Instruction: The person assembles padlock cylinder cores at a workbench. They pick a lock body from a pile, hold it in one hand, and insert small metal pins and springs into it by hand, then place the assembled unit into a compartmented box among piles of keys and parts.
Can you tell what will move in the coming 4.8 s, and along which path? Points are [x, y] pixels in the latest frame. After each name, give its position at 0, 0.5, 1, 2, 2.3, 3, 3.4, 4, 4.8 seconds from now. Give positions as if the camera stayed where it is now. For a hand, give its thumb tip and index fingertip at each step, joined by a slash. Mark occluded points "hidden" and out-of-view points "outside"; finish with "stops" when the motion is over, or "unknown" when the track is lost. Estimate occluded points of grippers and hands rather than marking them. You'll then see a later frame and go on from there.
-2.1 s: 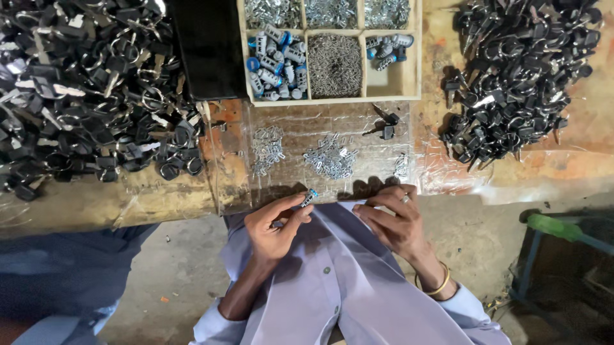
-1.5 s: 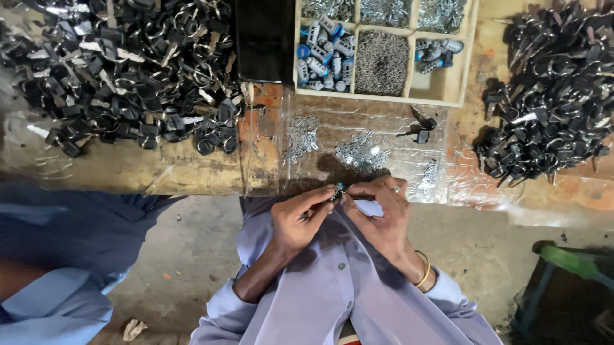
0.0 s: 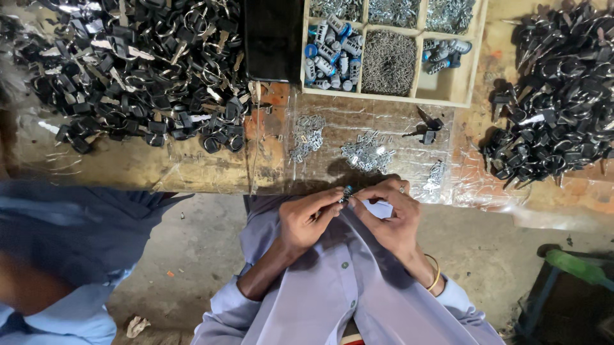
silver lock cylinder with blue cap: [345, 195] [347, 196] [345, 197] [348, 198] [344, 195] [348, 194] [344, 196] [347, 193] [357, 220]
left hand: [340, 205]/[338, 193] [337, 205]/[338, 193] [339, 209]/[337, 193] [340, 207]/[340, 197] [337, 207]/[336, 192] [338, 205]/[339, 196] [338, 204]/[336, 191] [337, 204]/[337, 191] [354, 225]/[357, 213]
right hand: [354, 200]/[360, 195] [413, 181]/[427, 171] [393, 208]/[406, 193] [387, 200]/[408, 182] [379, 218]/[378, 208] [352, 210]/[356, 201] [392, 205]/[407, 189] [353, 205]/[357, 196] [434, 172]/[439, 164]

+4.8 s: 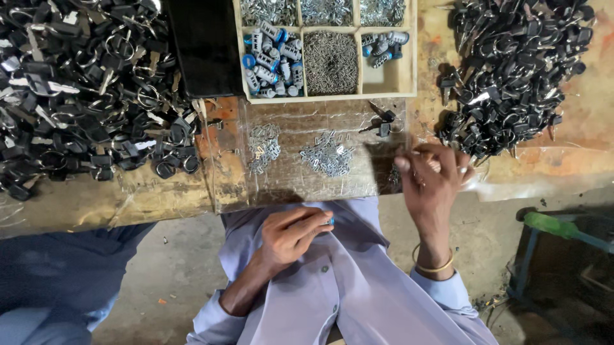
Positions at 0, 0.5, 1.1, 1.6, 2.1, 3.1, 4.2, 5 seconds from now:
silver lock cylinder with blue cap: [328, 220] [316, 211] [309, 204] [304, 203] [308, 199] hidden hidden hidden
pair of black-headed keys on a ring: [384, 122] [391, 118] [355, 188] [336, 196] [327, 196] hidden hidden hidden
silver lock cylinder with blue cap: hidden hidden hidden hidden hidden hidden [389, 54] [326, 62]
pair of black-headed keys on a ring: hidden hidden hidden hidden hidden hidden [442, 93] [377, 112]
left hand: [327, 225]/[327, 213] [312, 213]/[313, 202] [309, 206]/[309, 195] [302, 204]/[301, 194] [303, 203]/[301, 193] [332, 162]/[332, 146] [383, 66]/[373, 62] [328, 76]/[331, 49]
right hand: [396, 160]/[400, 152] [381, 141]/[382, 126] [349, 195]/[348, 181] [328, 205]/[331, 193] [323, 202]/[326, 193] [447, 80]/[447, 65] [465, 98]/[467, 86] [393, 108]/[384, 97]

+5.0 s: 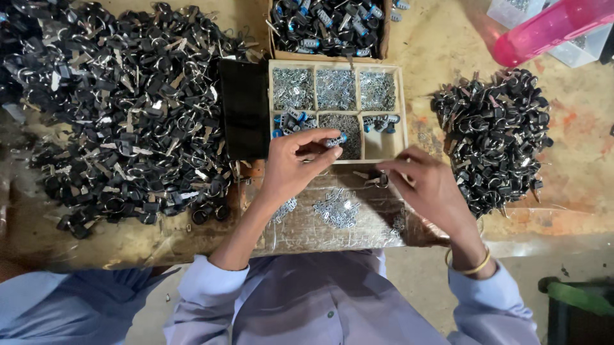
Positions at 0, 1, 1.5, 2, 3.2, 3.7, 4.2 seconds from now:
left hand: [336, 151]/[339, 132] [329, 146]/[326, 130] stops
right hand: [389, 175]/[381, 166] [345, 135]/[342, 125] [343, 142]/[336, 131] [340, 137]/[338, 129] [343, 137]/[340, 131] [345, 131]/[345, 121] [346, 129]/[352, 125]

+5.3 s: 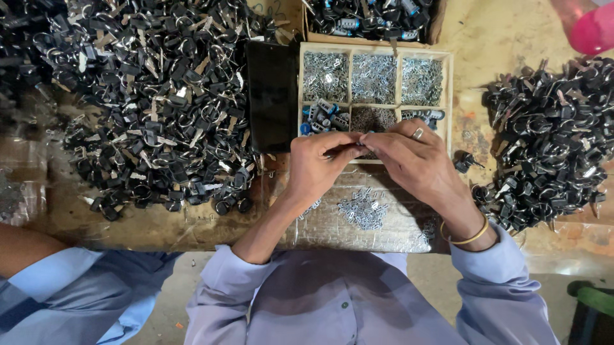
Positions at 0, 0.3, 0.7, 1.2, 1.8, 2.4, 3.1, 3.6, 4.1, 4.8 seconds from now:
silver lock cylinder with blue cap: [363, 143] [365, 136] [368, 136] [364, 139] [365, 140] [367, 138] [367, 139] stops
right hand: [375, 148]/[372, 136] [379, 138]/[378, 125] [383, 130]/[385, 121] [374, 137]/[370, 129] [375, 139]/[372, 129] [381, 133]/[377, 124] [379, 141]/[377, 131] [382, 142]/[375, 131] [391, 133]/[389, 123] [384, 143]/[384, 132]

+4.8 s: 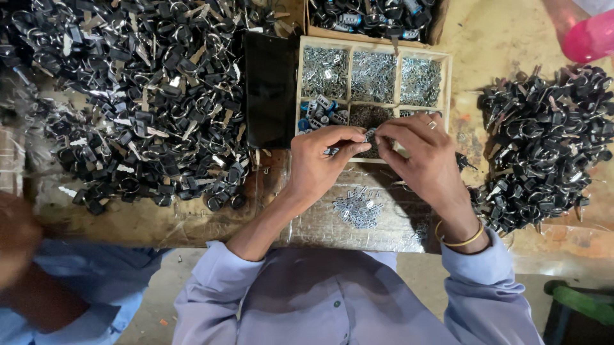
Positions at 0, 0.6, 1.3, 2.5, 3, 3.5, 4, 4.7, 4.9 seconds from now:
silver lock cylinder with blue cap: [369, 136] [371, 137] [371, 139] [368, 137] [351, 203] [312, 251] [310, 244] [335, 242] [335, 243]
left hand: [364, 145]/[360, 133] [363, 145]/[362, 135] [364, 147]/[361, 138] [360, 146]/[358, 136] [339, 215]/[333, 207] [309, 259]/[302, 246] [308, 254]/[302, 240] [330, 251]/[328, 237] [331, 251]/[328, 238]
right hand: [382, 143]/[382, 132] [389, 127]/[389, 117] [382, 135]/[377, 128] [414, 190]/[419, 177] [403, 203]/[415, 187] [324, 227]/[325, 205] [335, 258]/[331, 241] [352, 248]/[356, 242] [347, 247]/[355, 237]

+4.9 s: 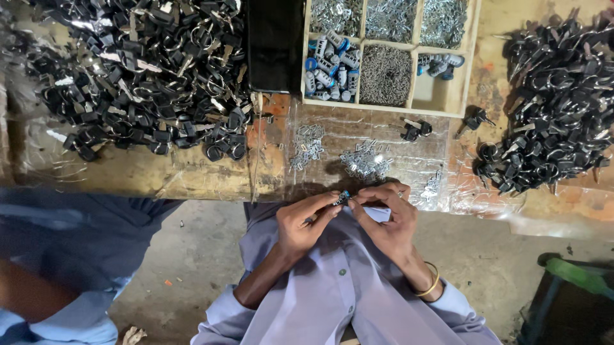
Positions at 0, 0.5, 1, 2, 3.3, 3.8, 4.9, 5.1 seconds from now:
right hand: [353, 203]/[362, 192] [430, 184]/[443, 174] [383, 210]/[409, 178] [352, 205]/[360, 190] [359, 204]/[363, 198] [352, 208]/[360, 200] [403, 200]/[423, 179] [391, 213]/[400, 192]

